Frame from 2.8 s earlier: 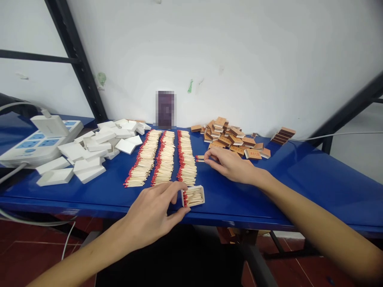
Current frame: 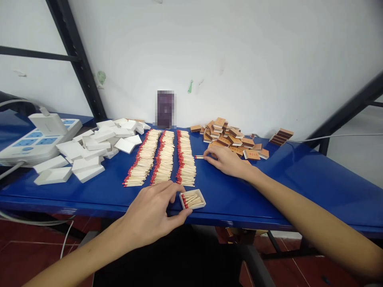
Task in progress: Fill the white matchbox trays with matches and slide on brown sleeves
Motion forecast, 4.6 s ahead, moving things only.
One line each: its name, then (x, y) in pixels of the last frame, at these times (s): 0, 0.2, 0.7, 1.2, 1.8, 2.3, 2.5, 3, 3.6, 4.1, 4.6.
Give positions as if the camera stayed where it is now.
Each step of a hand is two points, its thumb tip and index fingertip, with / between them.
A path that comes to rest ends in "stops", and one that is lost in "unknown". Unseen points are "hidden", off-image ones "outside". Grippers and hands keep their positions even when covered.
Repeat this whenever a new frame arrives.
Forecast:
white matchbox tray: (193, 199) (193, 199) (193, 199) (193, 198) (193, 198) (192, 197) (191, 201) (190, 206) stops
red-tipped match: hidden (199, 160) (199, 160) (193, 186) hidden hidden hidden hidden hidden hidden hidden
red-tipped match: hidden (200, 156) (200, 156) (200, 156) (199, 157) (191, 192) hidden hidden hidden hidden hidden
left hand: (187, 207)/(183, 197) (188, 208)/(184, 197) (187, 207)/(183, 197) (188, 207)/(184, 196) (186, 207)/(186, 191) (187, 206)/(183, 195) (188, 210)/(182, 199) (184, 217)/(178, 206) (183, 216)/(179, 204) stops
right hand: (206, 157)/(204, 159) (206, 158)/(205, 160) (206, 160)/(206, 161) (200, 185)/(202, 187) (206, 156)/(206, 158) (200, 191)/(201, 193) (197, 183)/(200, 186) (192, 186)/(195, 186) (193, 186)/(193, 187) (192, 185)/(194, 185) (199, 197)/(200, 198)

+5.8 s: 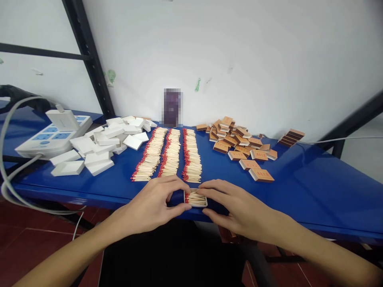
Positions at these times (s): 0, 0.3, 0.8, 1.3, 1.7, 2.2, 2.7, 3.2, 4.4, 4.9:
brown matchbox sleeve: (262, 175) (262, 175) (262, 175) (262, 175) (262, 175) (245, 189) (224, 205) (211, 200) (284, 143) (285, 143)
left hand: (190, 204)/(192, 196) (190, 204)/(192, 194) (191, 204)/(194, 199) (190, 205)/(192, 195) (190, 205)/(192, 199) (189, 206)/(189, 195) (189, 205)/(190, 187) (189, 208)/(191, 190) (189, 207)/(190, 194) (188, 204)/(190, 195)
right hand: (205, 209)/(195, 196) (207, 208)/(196, 197) (204, 209)/(192, 194) (208, 210)/(194, 194) (207, 209)/(194, 195) (239, 187)/(228, 176) (227, 213)/(215, 200) (211, 209)/(202, 196) (278, 145)/(281, 141) (283, 145)/(283, 144)

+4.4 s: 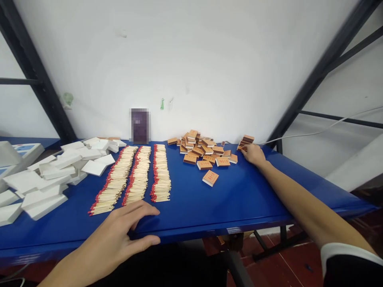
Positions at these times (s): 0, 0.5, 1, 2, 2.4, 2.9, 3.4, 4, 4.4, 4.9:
white matchbox tray: (94, 167) (94, 167) (94, 167) (150, 231) (156, 228) (157, 225) (157, 221) (160, 230) stops
red-tipped match: hidden hidden hidden hidden (160, 205) (160, 205) (154, 228) hidden hidden hidden
left hand: (157, 234)/(159, 217) (156, 230)/(159, 219) (84, 173)/(95, 161) (146, 240)/(158, 211) (149, 238)/(156, 208) (149, 235)/(147, 221) (151, 232)/(145, 220) (149, 242)/(150, 222) stops
right hand: (240, 150)/(242, 147) (243, 150)/(244, 149) (232, 155)/(225, 154) (168, 202)/(169, 205) (168, 204)/(167, 207) (171, 203)/(172, 206) (165, 222)/(167, 221) (168, 198)/(166, 200) (164, 201)/(165, 203) (164, 201)/(167, 204)

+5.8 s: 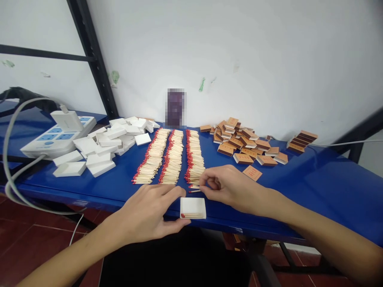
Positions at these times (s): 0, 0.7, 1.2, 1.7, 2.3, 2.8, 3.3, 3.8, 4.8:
red-tipped match: (195, 191) (196, 194) (194, 194) (189, 209) hidden hidden hidden hidden hidden
right hand: (204, 190)/(205, 194) (204, 192)/(201, 189) (202, 193)/(203, 197) (201, 208)/(200, 208) (203, 184)/(202, 189) (199, 197)/(202, 200) (200, 181)/(198, 182) (199, 183)/(199, 185) (200, 200)/(200, 202)

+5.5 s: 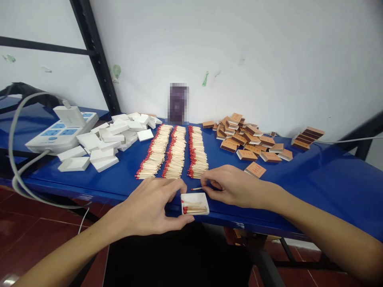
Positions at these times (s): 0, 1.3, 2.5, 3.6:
left hand: (189, 216)/(181, 199) (186, 208)/(183, 193) stops
right hand: (207, 188)/(210, 193) (203, 196)/(202, 199) (202, 179)/(197, 181) (202, 181)/(199, 181)

